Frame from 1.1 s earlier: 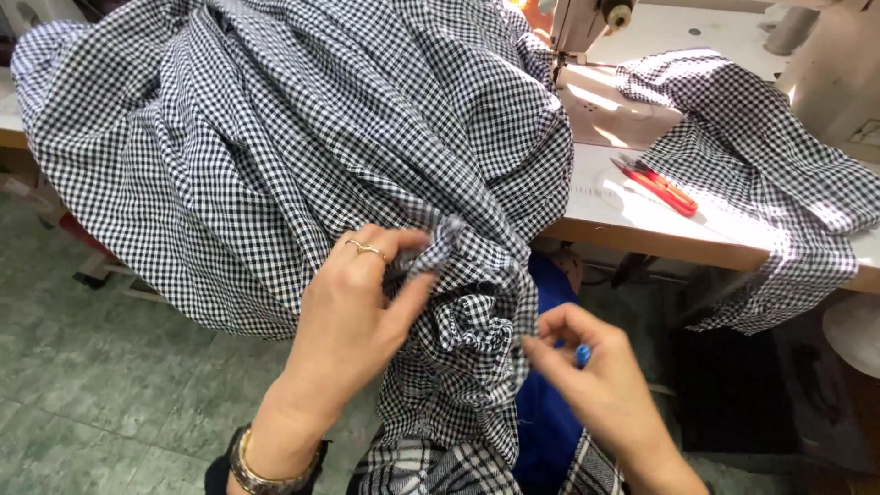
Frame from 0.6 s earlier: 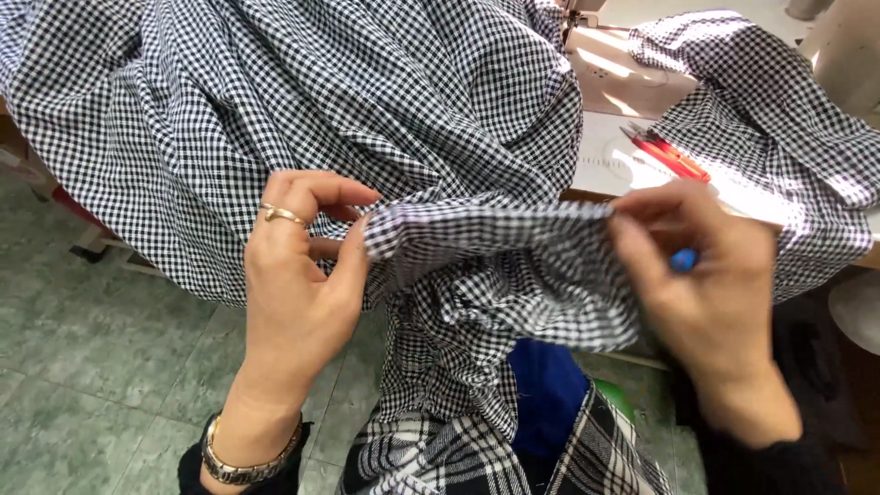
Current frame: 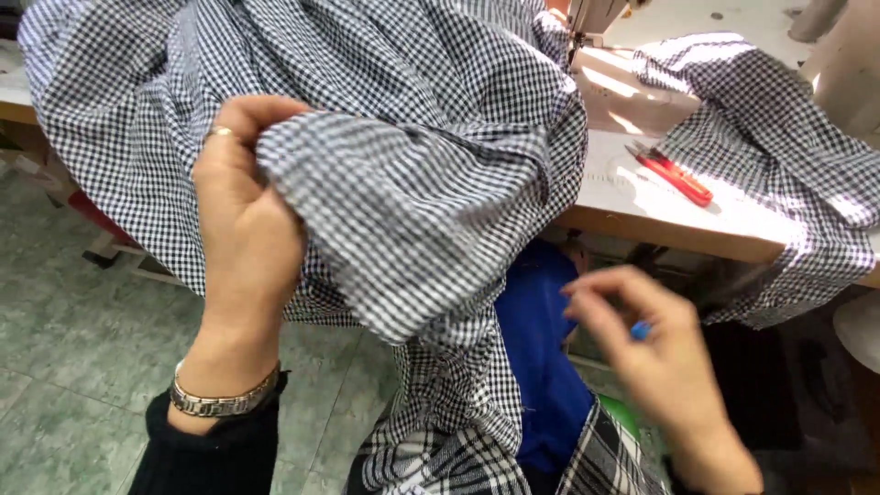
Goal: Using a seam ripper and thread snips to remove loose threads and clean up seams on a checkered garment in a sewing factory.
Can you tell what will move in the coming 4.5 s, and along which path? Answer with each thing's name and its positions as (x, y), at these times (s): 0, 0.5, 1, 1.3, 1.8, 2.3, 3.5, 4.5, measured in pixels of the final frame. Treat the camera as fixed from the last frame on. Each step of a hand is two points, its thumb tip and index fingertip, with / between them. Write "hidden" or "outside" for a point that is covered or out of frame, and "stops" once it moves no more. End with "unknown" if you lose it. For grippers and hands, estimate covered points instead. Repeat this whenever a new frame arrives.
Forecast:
black-and-white checkered garment: (351, 172) (333, 130) (337, 47) (320, 83) (303, 36) (333, 61) (327, 16) (353, 86)
blue seam ripper: (639, 330) (509, 267) outside outside outside outside (707, 29) (683, 76)
left hand: (318, 165)/(317, 121) (271, 53)/(282, 25) unknown
right hand: (576, 296)/(568, 291) (499, 273)/(483, 229) outside outside outside outside (647, 16)/(627, 37) (626, 90)/(623, 57)

